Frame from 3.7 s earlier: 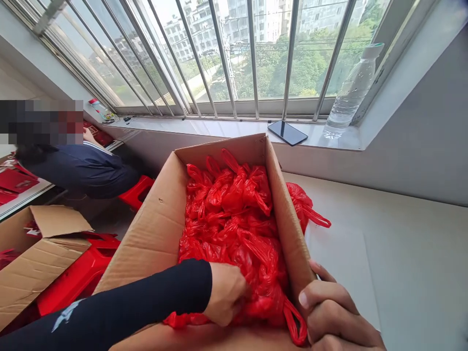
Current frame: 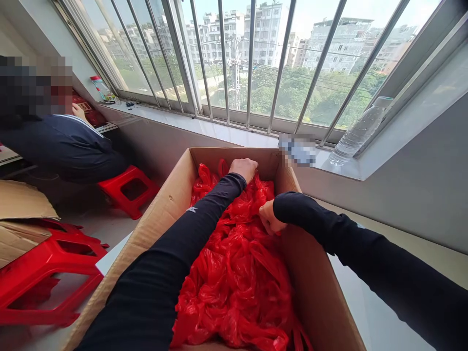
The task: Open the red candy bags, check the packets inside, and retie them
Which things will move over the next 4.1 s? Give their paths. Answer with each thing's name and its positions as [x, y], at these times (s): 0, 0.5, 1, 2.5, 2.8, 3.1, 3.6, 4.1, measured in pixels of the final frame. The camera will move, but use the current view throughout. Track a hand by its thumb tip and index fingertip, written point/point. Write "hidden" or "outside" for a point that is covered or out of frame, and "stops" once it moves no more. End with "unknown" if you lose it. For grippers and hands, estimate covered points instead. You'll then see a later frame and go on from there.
red plastic candy bag: [245, 203] [236, 200] [238, 201] [242, 210] [234, 208] [232, 201] stops
left hand: [258, 176]/[254, 170] [244, 177]/[242, 172] [244, 174]/[241, 169] unknown
right hand: [263, 239]/[270, 233] [253, 199]/[251, 195] unknown

